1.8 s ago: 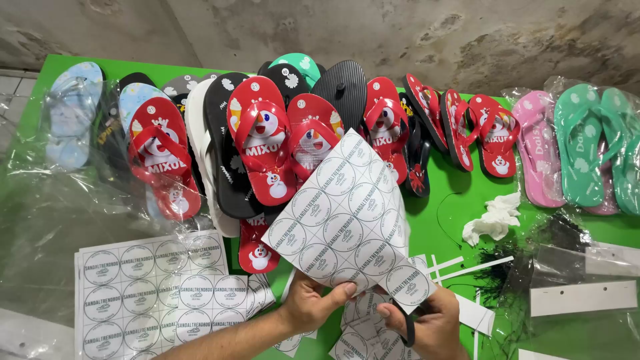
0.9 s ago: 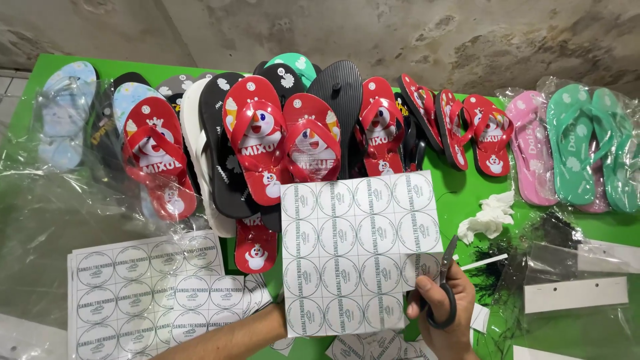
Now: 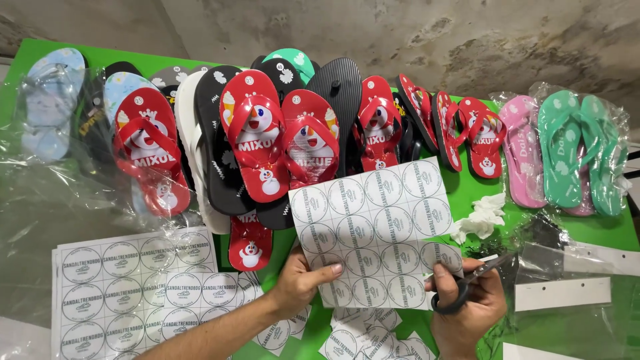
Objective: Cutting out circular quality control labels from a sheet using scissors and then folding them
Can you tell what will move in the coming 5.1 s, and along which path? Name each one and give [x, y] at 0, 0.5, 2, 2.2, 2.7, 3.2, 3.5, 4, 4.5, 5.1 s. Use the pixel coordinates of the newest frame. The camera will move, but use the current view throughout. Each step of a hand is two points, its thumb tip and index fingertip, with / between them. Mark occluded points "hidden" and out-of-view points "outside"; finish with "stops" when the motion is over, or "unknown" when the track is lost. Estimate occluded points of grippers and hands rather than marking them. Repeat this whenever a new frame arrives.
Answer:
partly cut sheet of circular labels: [372, 237] [358, 232] [350, 226] [349, 226] [350, 227] [353, 231] [351, 230] [354, 233] stops
black-handled scissors: [464, 281] [445, 273] [413, 291] [414, 291] [414, 293] [416, 296] stops
left hand: [340, 268]/[350, 268] [326, 249]/[333, 253] [318, 247]/[327, 236] [317, 247]/[326, 234] [321, 247]/[329, 231] [323, 249]/[331, 258] [322, 248]/[329, 262] [324, 251]/[335, 245] stops
right hand: [442, 266]/[457, 269] [421, 268]/[428, 260] [387, 298]/[392, 293] [387, 298]/[393, 295] [386, 300]/[393, 297] [388, 298]/[394, 296] [394, 297]/[392, 297] [395, 300]/[392, 292] [393, 300]/[392, 293] [389, 300]/[392, 293]

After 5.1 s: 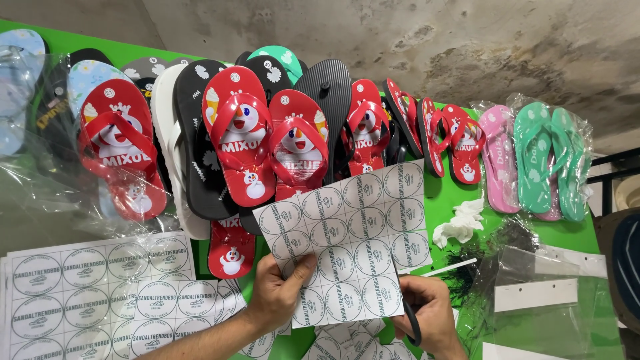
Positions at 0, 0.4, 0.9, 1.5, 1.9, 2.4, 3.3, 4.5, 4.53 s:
left hand: [313, 260]/[324, 247] [312, 260]/[325, 252] [313, 261]/[325, 252] [314, 261]/[324, 265] [316, 262]/[320, 271] [316, 261]/[323, 269] [318, 263]/[329, 257] [319, 264]/[317, 278] [319, 264]/[320, 276]

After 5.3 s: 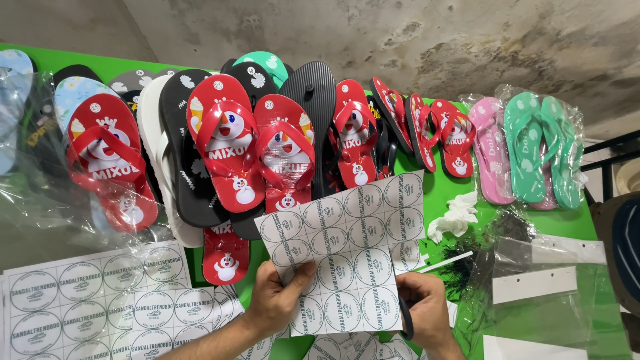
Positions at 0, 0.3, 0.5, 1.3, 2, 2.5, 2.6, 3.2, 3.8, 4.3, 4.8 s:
black-handled scissors: [403, 307] [403, 307] [402, 308] [402, 308] [401, 307] [401, 308] [400, 308] [400, 306] [396, 277] [411, 261] [404, 258]
left hand: [313, 268]/[310, 287] [313, 267]/[308, 286] [313, 268]/[311, 285] [315, 268]/[312, 284] [311, 266]/[318, 274] [313, 268]/[325, 253] [313, 267]/[325, 255] [313, 267]/[325, 251] [311, 264]/[322, 265] [310, 265]/[321, 267] [312, 267]/[316, 275]
right hand: [368, 310]/[376, 289] [368, 311]/[375, 289] [367, 312]/[376, 291] [368, 309]/[375, 289] [366, 315]/[380, 304] [366, 310]/[377, 297] [366, 309]/[377, 296] [366, 306]/[377, 295] [380, 278]/[386, 273] [393, 250]/[408, 249] [390, 248]/[407, 248]

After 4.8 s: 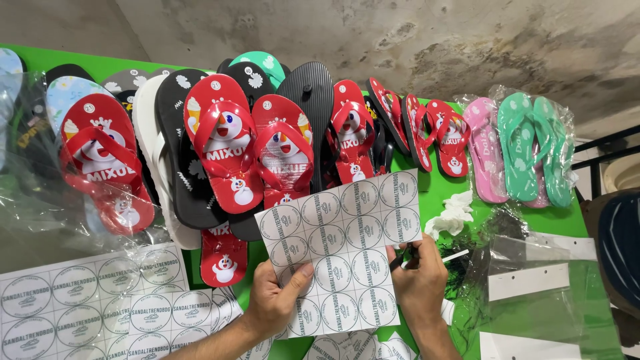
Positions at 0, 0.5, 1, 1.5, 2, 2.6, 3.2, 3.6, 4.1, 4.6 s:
black-handled scissors: [402, 258] [407, 267] [410, 278] [392, 279] [395, 284] [397, 303] [399, 312] [397, 307] hidden hidden
left hand: [311, 268]/[315, 276] [310, 270]/[318, 276] [308, 267]/[320, 256] [306, 267]/[319, 259] [307, 267]/[319, 251] [312, 270]/[323, 266] [313, 274]/[319, 276] [312, 273]/[321, 268] [311, 273]/[322, 264] [311, 273]/[320, 272]
right hand: [388, 248]/[404, 248] [392, 254]/[402, 257] [389, 273]/[388, 259] [373, 285]/[369, 276] [375, 279]/[373, 265] [366, 301]/[360, 279] [367, 302]/[360, 282] stops

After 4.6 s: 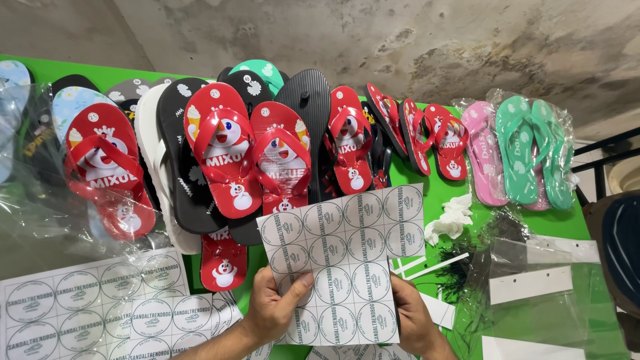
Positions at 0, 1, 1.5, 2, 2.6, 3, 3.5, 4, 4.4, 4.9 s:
left hand: [310, 276]/[319, 276] [313, 278]/[310, 290] [313, 279]/[304, 296] [313, 278]/[300, 298] [313, 279]/[315, 288] [314, 281]/[306, 298] [314, 281]/[321, 275] stops

